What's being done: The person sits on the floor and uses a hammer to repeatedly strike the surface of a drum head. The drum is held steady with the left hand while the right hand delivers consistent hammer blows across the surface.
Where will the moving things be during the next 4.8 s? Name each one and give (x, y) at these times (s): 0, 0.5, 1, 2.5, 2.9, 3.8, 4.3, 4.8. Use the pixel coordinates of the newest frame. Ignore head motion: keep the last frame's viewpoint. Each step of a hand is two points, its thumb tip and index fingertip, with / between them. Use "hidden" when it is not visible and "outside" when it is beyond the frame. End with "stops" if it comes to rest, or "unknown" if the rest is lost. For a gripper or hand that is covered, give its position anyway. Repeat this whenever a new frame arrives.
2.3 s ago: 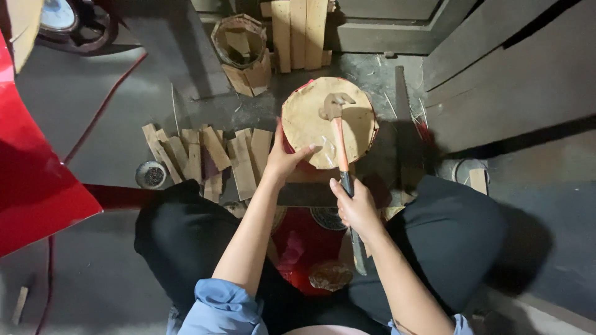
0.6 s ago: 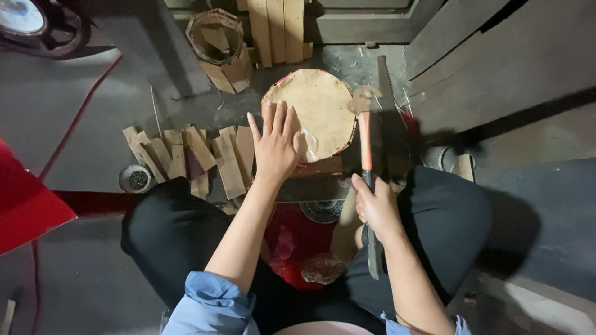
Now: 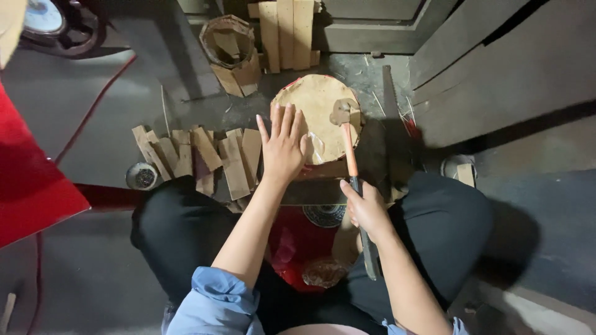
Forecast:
claw hammer with orange and black handle: (354, 177) (353, 176) (309, 168) (356, 221) (351, 225) (339, 215) (337, 214) (377, 218)
left hand: (308, 136)/(301, 111) (299, 144)/(264, 127) (299, 146)/(270, 125) (300, 145)/(265, 134) (291, 139)/(259, 138) (287, 137)/(259, 134) (287, 137)/(254, 131) (295, 140)/(256, 131)
right hand: (343, 183)/(346, 196) (343, 182)/(346, 197) (304, 168)/(307, 193) (347, 226)/(359, 248) (342, 227)/(348, 245) (331, 219)/(338, 235) (329, 218)/(335, 232) (369, 220)/(378, 246)

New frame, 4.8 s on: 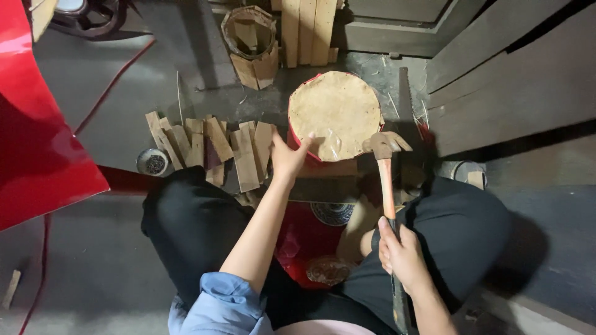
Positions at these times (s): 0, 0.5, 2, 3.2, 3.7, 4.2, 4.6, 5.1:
claw hammer with orange and black handle: (390, 218) (386, 217) (384, 216) (391, 162) (387, 165) (370, 162) (358, 165) (348, 164)
right hand: (382, 219)/(389, 246) (376, 220)/(386, 245) (375, 219)/(383, 246) (389, 160)/(378, 183) (382, 163)/(375, 186) (367, 158)/(360, 181) (354, 162)/(350, 184) (343, 163)/(340, 185)

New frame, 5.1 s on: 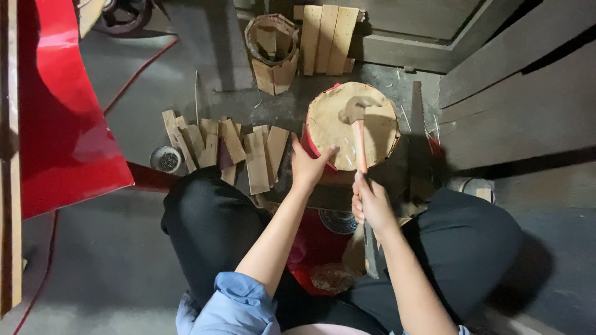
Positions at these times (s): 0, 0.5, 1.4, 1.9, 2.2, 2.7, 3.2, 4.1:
claw hammer with orange and black handle: (363, 174) (350, 175) (346, 151) (358, 145) (362, 146) (360, 149) (357, 152) (374, 146)
right hand: (359, 172)/(354, 193) (343, 175)/(343, 196) (340, 148)/(338, 172) (352, 139)/(346, 163) (355, 143)/(351, 165) (353, 140)/(348, 165) (351, 143)/(347, 167) (368, 141)/(362, 165)

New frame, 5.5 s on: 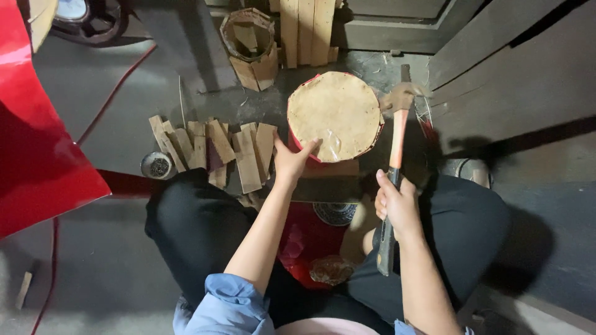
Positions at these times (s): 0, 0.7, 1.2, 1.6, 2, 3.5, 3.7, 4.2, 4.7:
claw hammer with orange and black handle: (395, 168) (393, 169) (391, 203) (386, 222) (385, 220) (363, 213) (352, 213) (349, 213) (356, 213)
left hand: (319, 137)/(273, 129) (319, 138)/(273, 130) (317, 138)/(273, 130) (315, 139)/(272, 131) (316, 140)/(272, 132) (294, 156)/(268, 123) (309, 177)/(291, 149) (288, 164)/(294, 129) (284, 168)/(295, 128)
right hand: (378, 171)/(380, 188) (377, 172)/(380, 189) (374, 206)/(381, 228) (372, 228)/(384, 248) (373, 224)/(384, 246) (352, 219)/(364, 239) (341, 219)/(355, 237) (340, 218)/(350, 233) (346, 218)/(357, 238)

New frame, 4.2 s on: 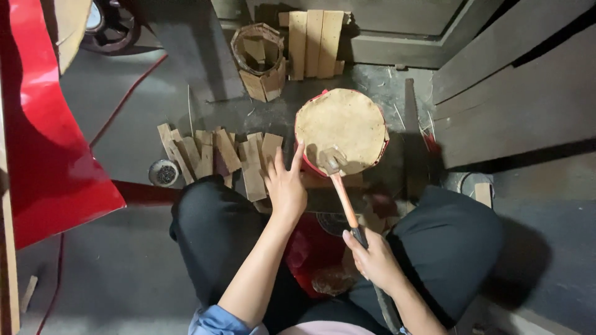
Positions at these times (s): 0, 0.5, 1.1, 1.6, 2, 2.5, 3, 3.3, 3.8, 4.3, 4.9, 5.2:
claw hammer with orange and black handle: (355, 227) (362, 228) (359, 227) (354, 227) (386, 240) (383, 232) (343, 177) (337, 177) (333, 183) (335, 182) (345, 180) (345, 182)
left hand: (295, 177)/(302, 143) (291, 180)/(303, 142) (290, 178)/(303, 143) (290, 179)/(309, 142) (293, 176)/(310, 142) (299, 175)/(310, 142) (313, 151)/(306, 164) (315, 151)/(307, 162) (313, 153)/(305, 163) stops
right hand: (346, 232)/(355, 247) (352, 233)/(362, 252) (349, 232)/(361, 250) (343, 232)/(354, 248) (374, 245)/(376, 261) (369, 236)/(377, 256) (329, 181)/(337, 198) (325, 183)/(332, 200) (322, 191)/(330, 206) (323, 187)/(330, 205) (336, 184)/(339, 202) (335, 183)/(338, 202)

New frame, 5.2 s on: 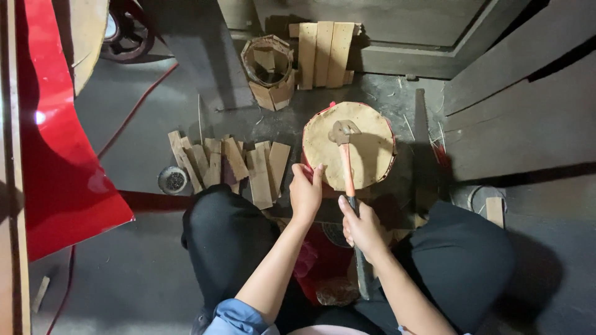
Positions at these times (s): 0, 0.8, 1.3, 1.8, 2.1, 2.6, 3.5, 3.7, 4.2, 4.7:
claw hammer with orange and black handle: (351, 197) (362, 199) stops
left hand: (322, 166)/(309, 171) (321, 167)/(294, 152) (330, 162)/(330, 142) (332, 163)/(329, 143) (332, 162)/(329, 142) (332, 162)/(330, 142) (333, 162)/(330, 143) (337, 167)/(332, 143) (345, 170)/(342, 147) (345, 170)/(340, 149)
right hand: (341, 198)/(343, 217) (358, 198)/(355, 220) (358, 200)/(352, 220) (363, 198)/(355, 219) (360, 199)/(352, 219) (359, 201)/(352, 220) (363, 205)/(356, 224) (364, 203)/(358, 223) (366, 202)/(357, 223) (362, 199)/(356, 220)

